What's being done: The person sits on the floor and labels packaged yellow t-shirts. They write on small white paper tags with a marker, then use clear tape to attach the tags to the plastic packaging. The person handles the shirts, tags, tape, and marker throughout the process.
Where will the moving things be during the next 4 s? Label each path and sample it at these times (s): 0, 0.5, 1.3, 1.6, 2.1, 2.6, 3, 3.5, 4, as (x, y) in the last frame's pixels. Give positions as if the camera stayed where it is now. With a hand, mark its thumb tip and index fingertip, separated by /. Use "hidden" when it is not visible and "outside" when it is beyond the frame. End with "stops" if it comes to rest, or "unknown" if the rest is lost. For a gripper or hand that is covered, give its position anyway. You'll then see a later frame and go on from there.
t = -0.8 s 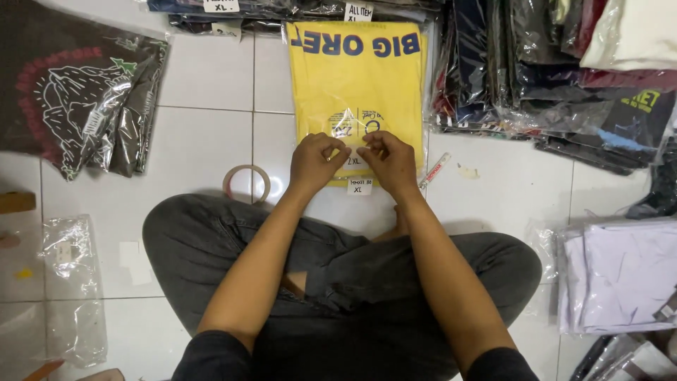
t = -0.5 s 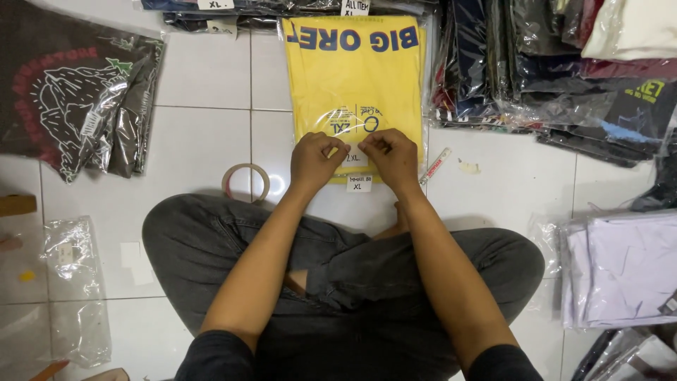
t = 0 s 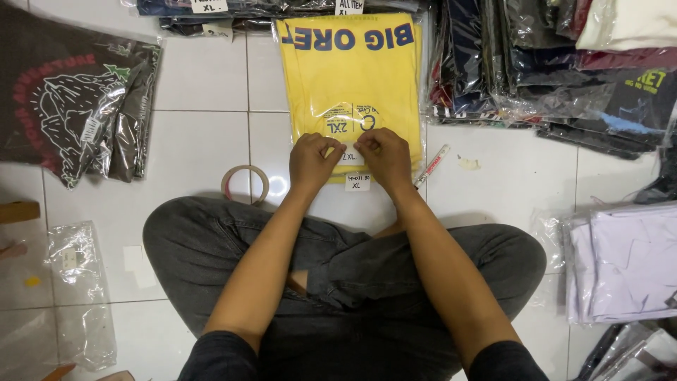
packaged yellow 2XL t-shirt: (350, 91) (350, 91) (350, 91) (358, 89) (357, 84) (361, 83) (361, 82) (363, 90) (405, 119)
white paper tag marked 2XL: (350, 156) (352, 155) (368, 169) (407, 156) (375, 155) (369, 159) (372, 160) (367, 165) (411, 186)
left hand: (341, 148)/(337, 151) (342, 150)/(338, 150) (338, 167)/(338, 163) (315, 154)/(299, 146) (318, 154)/(306, 147) (348, 160)/(339, 133) (327, 151)/(293, 125) (315, 151)/(309, 127) (310, 136)/(305, 131)
right hand: (357, 149)/(359, 143) (354, 147)/(370, 127) (377, 165)/(389, 141) (419, 154)/(434, 141) (383, 152)/(412, 129) (372, 156)/(402, 133) (386, 144)/(435, 126) (411, 139)/(434, 132) (479, 148)/(491, 140)

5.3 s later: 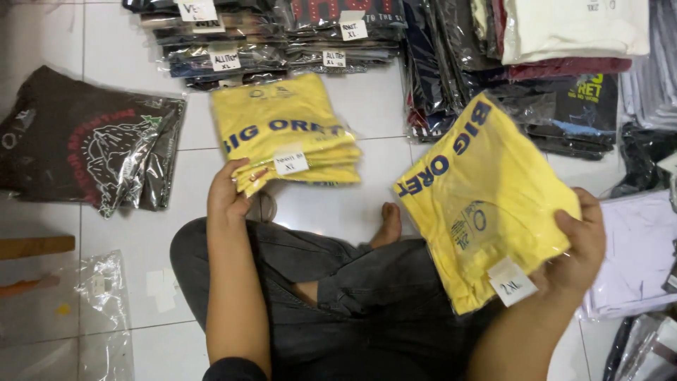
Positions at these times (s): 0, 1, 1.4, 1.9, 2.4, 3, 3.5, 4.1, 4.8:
packaged yellow 2XL t-shirt: (487, 203) (377, 116) hidden hidden hidden hidden hidden hidden hidden
stack of packaged yellow XL t-shirts: (286, 134) (307, 121) (341, 116) (364, 116) (351, 130) (346, 125) (352, 125) (345, 146) (345, 145)
left hand: (242, 164)/(247, 160) (269, 173)/(266, 146) (300, 176)/(291, 137) (319, 161)/(312, 145) (317, 174)/(293, 148) (325, 189)/(306, 143) (316, 162)/(292, 151) (302, 173)/(286, 149) (307, 155)/(288, 158)
right hand: (559, 220)/(574, 195) (407, 133)/(371, 146) (394, 159)/(404, 122) (395, 157)/(421, 129) (390, 153)/(408, 138) (379, 187)/(375, 146) (394, 153)/(416, 145) (395, 154)/(393, 138) (388, 151)/(399, 161)

